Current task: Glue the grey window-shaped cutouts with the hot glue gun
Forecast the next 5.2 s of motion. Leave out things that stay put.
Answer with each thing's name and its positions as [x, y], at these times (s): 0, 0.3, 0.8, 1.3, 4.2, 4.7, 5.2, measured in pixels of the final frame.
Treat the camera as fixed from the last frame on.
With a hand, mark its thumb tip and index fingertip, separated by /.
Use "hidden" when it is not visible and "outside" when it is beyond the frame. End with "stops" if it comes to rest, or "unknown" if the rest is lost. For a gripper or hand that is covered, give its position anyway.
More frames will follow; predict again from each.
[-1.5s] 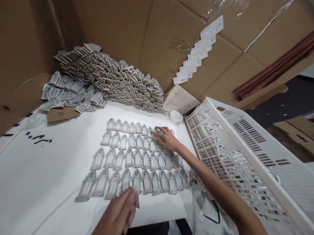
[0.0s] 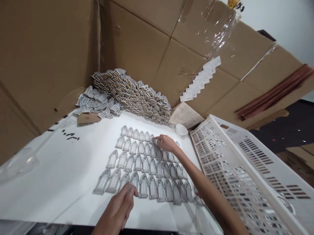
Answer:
left hand: [132, 189]/[135, 199] [132, 187]/[135, 199] [132, 186]/[135, 198] [136, 184]/[140, 197] unknown
right hand: [154, 141]/[154, 138] [151, 136]/[152, 134] [146, 134]/[148, 134] [143, 145]/[142, 143] [135, 133]/[137, 132] [130, 144]/[130, 142] [122, 177]/[124, 169]

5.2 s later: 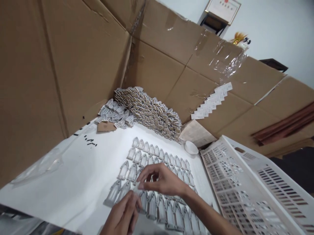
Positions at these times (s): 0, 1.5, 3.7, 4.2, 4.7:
right hand: [138, 188]/[138, 180] [149, 150]/[148, 147] [136, 138]/[138, 139] [136, 139]/[138, 138] [140, 142]/[141, 140]

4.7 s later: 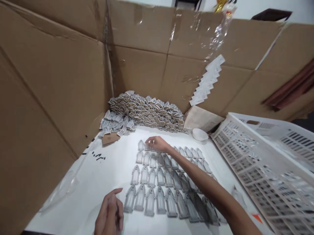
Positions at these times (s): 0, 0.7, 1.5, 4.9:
right hand: [145, 144]/[146, 142] [151, 146]/[151, 142] [177, 131]/[178, 128] unknown

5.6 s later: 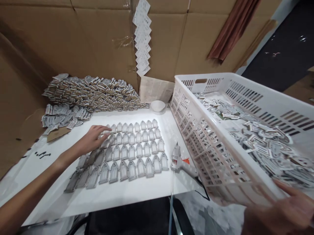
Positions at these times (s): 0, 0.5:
left hand: [111, 133]/[111, 132] [94, 150]/[97, 144]

